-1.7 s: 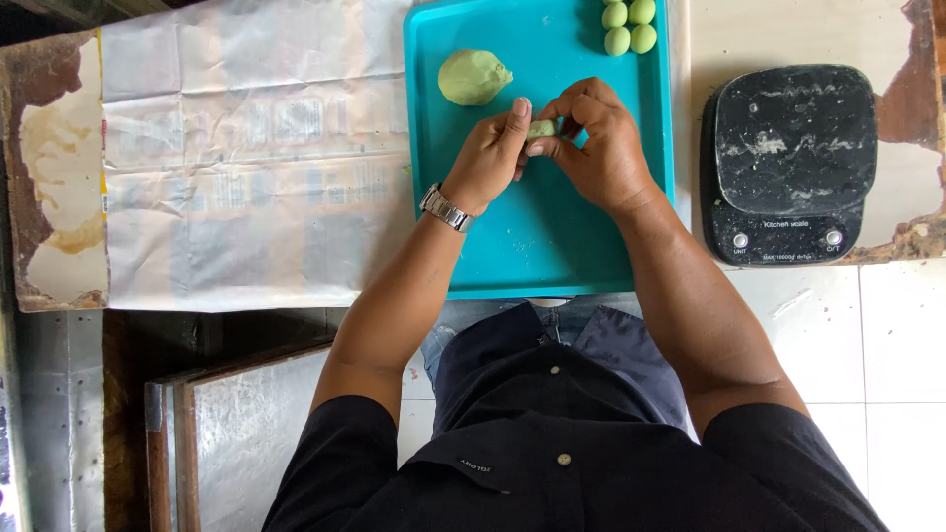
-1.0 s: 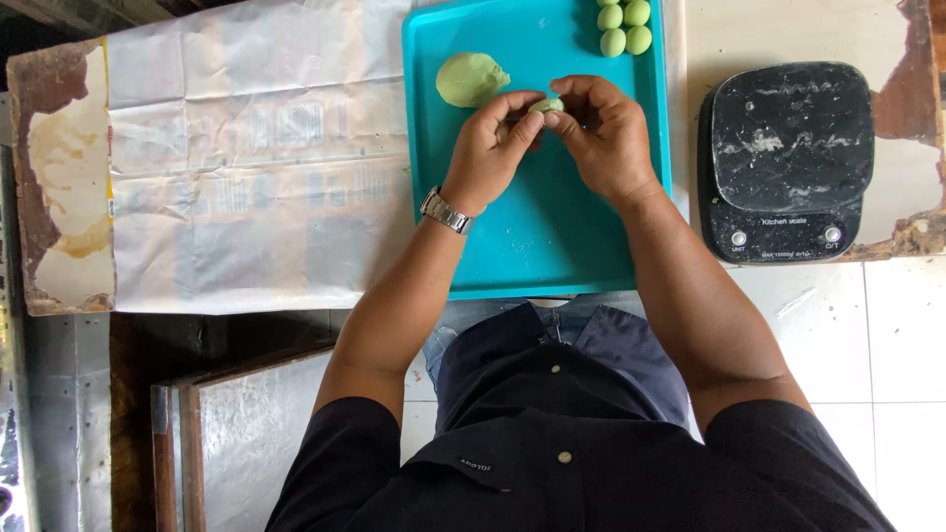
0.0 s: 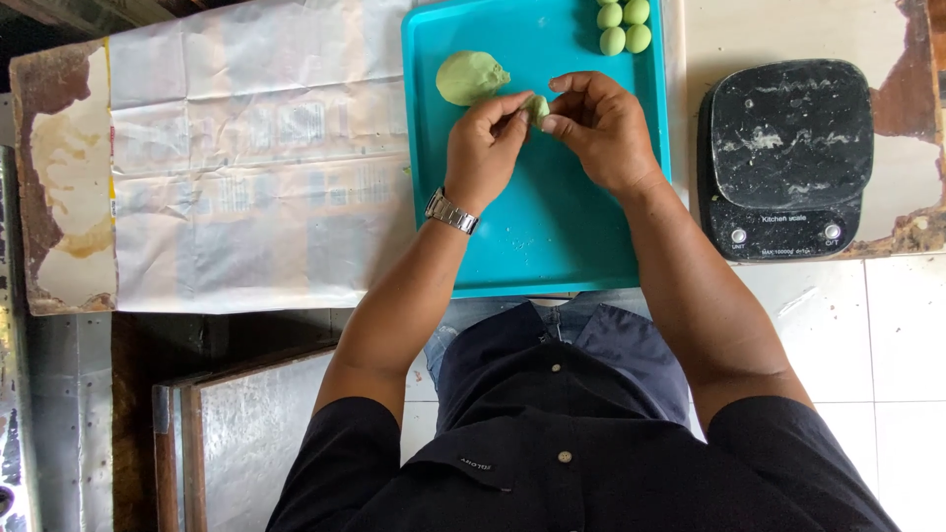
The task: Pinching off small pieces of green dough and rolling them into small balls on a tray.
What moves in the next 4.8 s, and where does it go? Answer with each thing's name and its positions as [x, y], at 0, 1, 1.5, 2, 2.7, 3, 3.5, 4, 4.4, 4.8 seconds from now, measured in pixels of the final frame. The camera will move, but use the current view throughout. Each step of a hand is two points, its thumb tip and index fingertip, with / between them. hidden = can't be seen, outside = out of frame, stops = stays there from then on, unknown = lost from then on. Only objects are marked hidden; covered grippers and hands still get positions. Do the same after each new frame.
small piece of green dough: [538, 108] [528, 129] [542, 121] [539, 107] [538, 108] [535, 112] [539, 115] [528, 127] [539, 119] [540, 117]
left hand: [527, 114]/[532, 92] [515, 102]/[526, 131] [525, 112]/[539, 114] [533, 116]/[538, 94] [508, 101]/[529, 87] [537, 120]/[535, 97] [532, 115]/[536, 103] [513, 105]/[528, 110] [518, 104]/[539, 115] [526, 113]/[535, 96]
right hand: [544, 122]/[552, 88] [519, 152]/[528, 100] [538, 141]/[553, 115] [539, 123]/[545, 91] [565, 102]/[570, 64] [542, 122]/[556, 84] [530, 136]/[541, 91] [525, 147]/[533, 96] [531, 132]/[540, 105] [531, 138]/[548, 90]

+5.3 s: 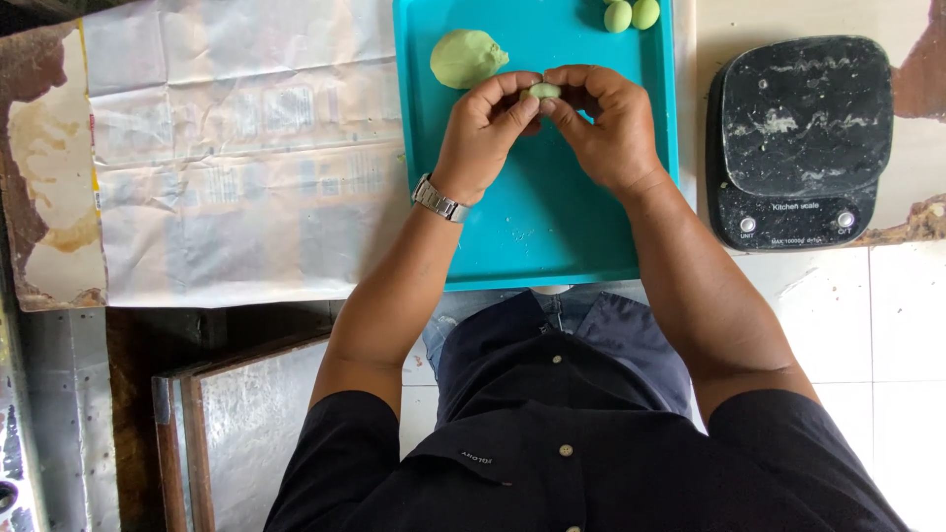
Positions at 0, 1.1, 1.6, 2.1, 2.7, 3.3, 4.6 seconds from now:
small piece of green dough: [542, 92] [545, 107] [533, 111] [548, 104] [541, 94] [538, 93] [534, 119]
left hand: [536, 102]/[540, 80] [543, 107]/[544, 95] [516, 90]/[531, 102] [527, 97]/[542, 77] [538, 104]/[542, 83] [505, 84]/[528, 71] [521, 90]/[537, 125]
right hand: [544, 107]/[550, 78] [530, 122]/[537, 77] [529, 134]/[532, 79] [534, 122]/[553, 97] [547, 108]/[549, 84] [569, 92]/[558, 72] [527, 138]/[531, 96]

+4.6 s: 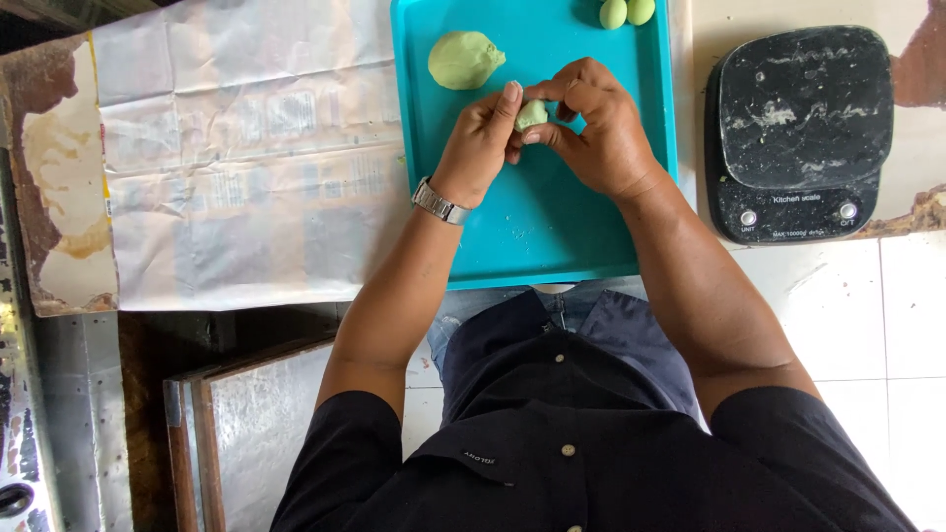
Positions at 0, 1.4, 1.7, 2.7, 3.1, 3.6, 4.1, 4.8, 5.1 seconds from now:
small piece of green dough: [531, 115] [540, 92] [537, 99] [528, 115] [530, 107] [537, 100] [535, 88] [528, 108] [528, 112]
left hand: [516, 87]/[534, 122] [523, 95]/[533, 79] [534, 107]/[536, 81] [513, 87]/[522, 129] [514, 91]/[527, 97] [533, 107]/[538, 93] [519, 90]/[524, 71] [518, 94]/[524, 89] [514, 89]/[531, 109]
right hand: [524, 135]/[527, 93] [557, 92]/[555, 81] [545, 110]/[556, 64] [526, 132]/[531, 91] [524, 147]/[545, 59] [538, 111]/[543, 92] [553, 93]/[551, 77] [523, 129]/[529, 78] [521, 137]/[529, 85]

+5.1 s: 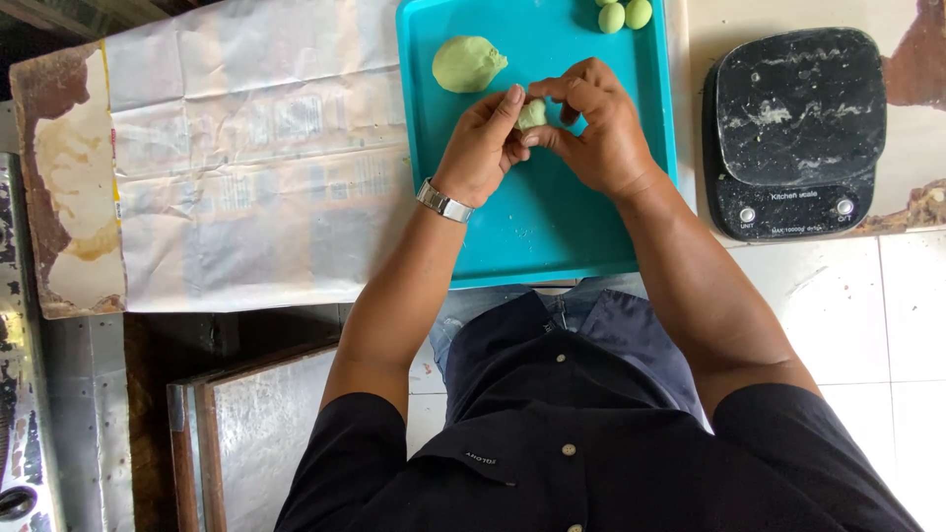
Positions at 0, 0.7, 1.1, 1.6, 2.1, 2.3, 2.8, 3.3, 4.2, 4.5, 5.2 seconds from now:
small piece of green dough: [531, 114] [542, 95] [545, 97] [538, 104] [535, 116] [532, 119] [551, 106] [544, 101] [540, 108] [531, 118] [543, 114]
left hand: [517, 92]/[534, 111] [531, 105]/[538, 78] [533, 105]/[538, 88] [529, 104]/[538, 87] [522, 97]/[530, 99] [518, 96]/[529, 100] [531, 108]/[542, 92] [540, 112]/[547, 94] [540, 109]/[540, 95] [520, 100]/[523, 90] [527, 101]/[537, 115]
right hand: [524, 139]/[531, 89] [543, 108]/[546, 79] [546, 100]/[552, 90] [542, 117]/[553, 77] [532, 134]/[534, 80] [528, 141]/[527, 88] [535, 119]/[552, 103] [545, 111]/[547, 87] [531, 128]/[541, 73] [529, 138]/[532, 85] [533, 128]/[539, 92]

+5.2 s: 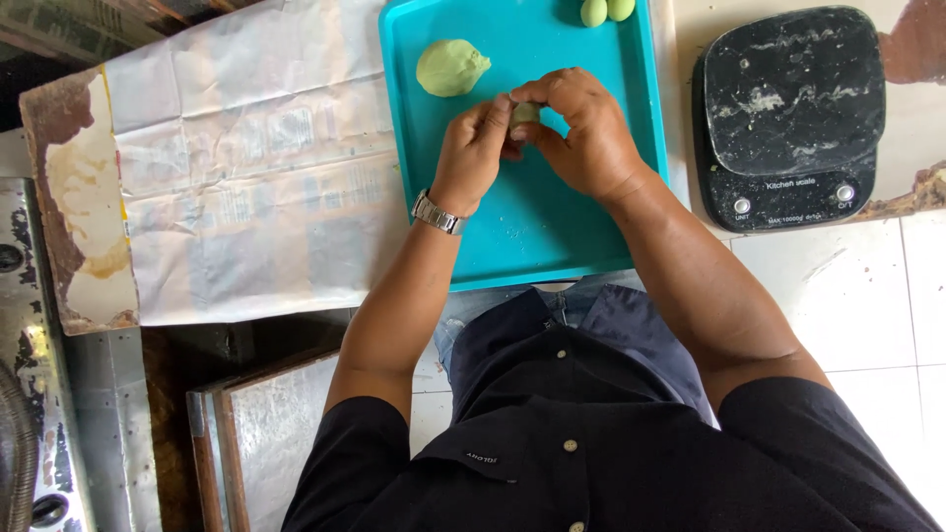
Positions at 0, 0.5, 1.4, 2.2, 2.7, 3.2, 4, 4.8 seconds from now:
left hand: [506, 102]/[518, 116] [501, 101]/[518, 102] [510, 110]/[520, 85] [515, 108]/[520, 93] [497, 96]/[528, 126] [501, 101]/[515, 97] [503, 101]/[509, 81] [516, 113]/[519, 90]
right hand: [515, 128]/[518, 92] [519, 122]/[525, 89] [521, 122]/[532, 73] [515, 130]/[521, 83] [508, 147]/[515, 97] [514, 135]/[524, 86] [538, 99]/[533, 68] [514, 125]/[521, 80]

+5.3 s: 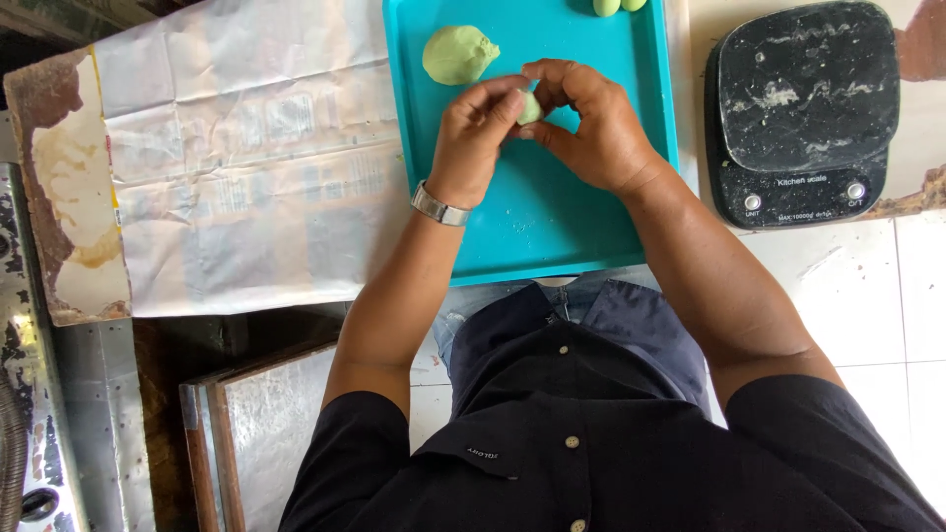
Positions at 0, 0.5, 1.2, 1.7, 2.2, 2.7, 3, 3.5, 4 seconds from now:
left hand: [518, 99]/[524, 77] [506, 87]/[529, 121] [529, 102]/[535, 85] [516, 93]/[523, 70] [533, 106]/[535, 90] [511, 97]/[524, 112] [516, 94]/[531, 119] [526, 104]/[533, 78] [519, 93]/[525, 76]
right hand: [521, 132]/[528, 74] [524, 124]/[528, 94] [538, 103]/[538, 83] [554, 88]/[553, 62] [527, 130]/[531, 78] [524, 134]/[519, 88] [526, 126]/[539, 97] [535, 111]/[537, 75] [544, 93]/[547, 71]

